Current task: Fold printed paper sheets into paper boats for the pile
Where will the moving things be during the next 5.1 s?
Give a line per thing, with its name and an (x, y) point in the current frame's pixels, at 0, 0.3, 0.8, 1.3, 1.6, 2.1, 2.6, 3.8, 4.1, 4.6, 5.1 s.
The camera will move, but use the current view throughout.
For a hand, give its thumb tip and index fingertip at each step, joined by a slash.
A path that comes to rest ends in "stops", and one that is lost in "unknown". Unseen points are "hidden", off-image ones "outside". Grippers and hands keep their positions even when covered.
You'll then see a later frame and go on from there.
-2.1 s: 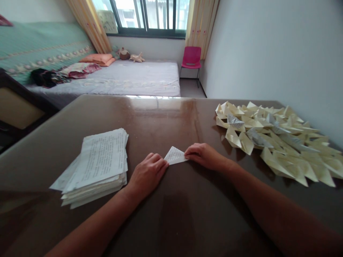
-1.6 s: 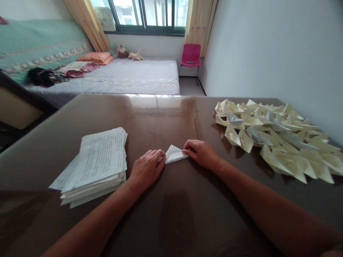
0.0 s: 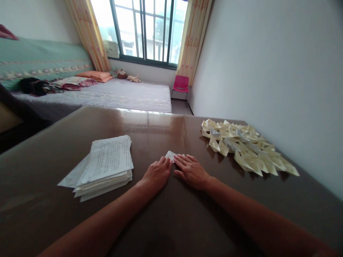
folded white printed paper: (171, 156) (174, 158) (178, 158) (180, 158) (180, 158) (179, 159) (180, 159) (178, 158) (175, 158) (173, 160) (171, 166)
left hand: (168, 169)/(171, 164) (167, 168)/(173, 163) (175, 159)/(173, 156) (178, 161)/(178, 161) (178, 162)/(175, 162) (179, 162)/(178, 162) (179, 161)/(183, 155) (177, 161)/(178, 154) (177, 162)/(173, 153) (177, 165)/(172, 156) (177, 164)/(172, 159)
right hand: (175, 173)/(172, 161) (183, 166)/(180, 158) (183, 159)/(183, 156) (185, 164)/(183, 158) (184, 163)/(185, 158) (185, 164)/(183, 162) (184, 157)/(184, 153) (181, 160)/(182, 159) (181, 161)/(182, 159) stops

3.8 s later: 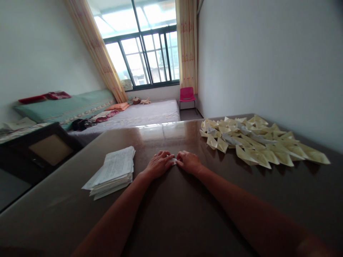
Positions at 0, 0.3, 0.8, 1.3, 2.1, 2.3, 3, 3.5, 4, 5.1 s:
folded white printed paper: (174, 161) (171, 160) (170, 163) (168, 169) (172, 155) (172, 153) (175, 152) (173, 156) (178, 163) (179, 163)
left hand: (173, 163)/(175, 156) (173, 164)/(170, 157) (174, 167)/(170, 159) (173, 166)/(169, 162) (167, 154)/(166, 153) (176, 161)/(177, 158) (170, 158)/(168, 158) (165, 157)/(163, 154) (176, 166)/(180, 159) (176, 165)/(180, 161)
right hand: (177, 161)/(178, 161) (177, 162)/(178, 161) (176, 164)/(178, 163) (177, 164)/(177, 163) (182, 156)/(182, 157) (180, 158)/(181, 156) (187, 150)/(184, 145) (180, 156)/(181, 151) (179, 158)/(177, 156) (183, 162)/(182, 164)

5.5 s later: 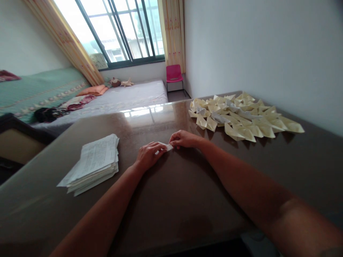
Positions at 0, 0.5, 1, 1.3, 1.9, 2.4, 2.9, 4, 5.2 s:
folded white printed paper: (167, 148) (167, 148) (167, 147) (168, 146) (166, 147) (166, 143) (164, 144) (161, 132) (162, 148)
left hand: (165, 150)/(167, 149) (166, 150)/(166, 148) (166, 148)/(168, 141) (165, 147)/(168, 140) (163, 147)/(167, 139) (159, 148)/(162, 149) (153, 148)/(151, 148) (156, 141)/(156, 146) (157, 144)/(159, 136)
right hand: (172, 145)/(171, 147) (170, 147)/(169, 146) (170, 144)/(170, 143) (171, 145)/(170, 142) (167, 147)/(169, 148) (174, 143)/(176, 145) (174, 143)/(176, 145) (169, 136)/(172, 141) (158, 147)/(160, 147)

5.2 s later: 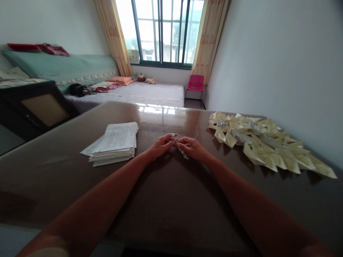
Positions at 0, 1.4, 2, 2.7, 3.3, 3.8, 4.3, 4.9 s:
left hand: (178, 142)/(179, 136) (175, 143)/(179, 134) (174, 146)/(177, 137) (172, 152)/(177, 150) (177, 150)/(179, 151) (179, 142)/(180, 142) (179, 142)/(180, 143) (177, 143)/(178, 139)
right hand: (177, 145)/(177, 146) (181, 144)/(181, 143) (183, 146)/(183, 141) (189, 153)/(186, 144) (188, 150)/(187, 149) (185, 142)/(184, 141) (183, 143)/(181, 140) (184, 143)/(183, 139)

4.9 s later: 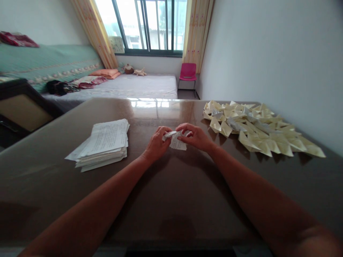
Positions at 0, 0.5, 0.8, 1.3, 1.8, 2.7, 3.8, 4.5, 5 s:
folded white printed paper: (176, 141) (177, 139) (177, 138) (172, 139) (174, 141) (170, 149) stops
left hand: (171, 138)/(172, 134) (174, 142)/(172, 134) (174, 136)/(170, 136) (168, 132)/(166, 136) (167, 134)/(167, 137) (165, 141)/(165, 142) (167, 148)/(168, 149) (167, 150)/(168, 143) (167, 149)/(170, 152)
right hand: (179, 137)/(177, 133) (179, 136)/(179, 134) (180, 132)/(179, 132) (180, 140)/(179, 137) (179, 131)/(179, 139) (180, 142)/(179, 142) (177, 146)/(176, 150) (176, 142)/(175, 144) (175, 153)/(172, 150)

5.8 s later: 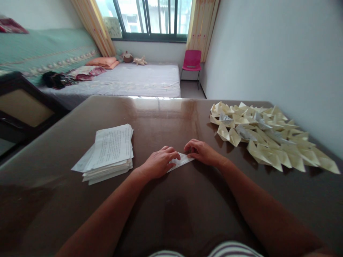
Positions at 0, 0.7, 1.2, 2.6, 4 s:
left hand: (175, 164)/(180, 161) (172, 155)/(173, 149) (174, 150)/(179, 145) (173, 155)/(176, 153) (175, 150)/(174, 151)
right hand: (189, 156)/(186, 153) (190, 159)/(190, 157) (191, 161)/(191, 160) (178, 149)/(177, 146) (177, 149)/(179, 147)

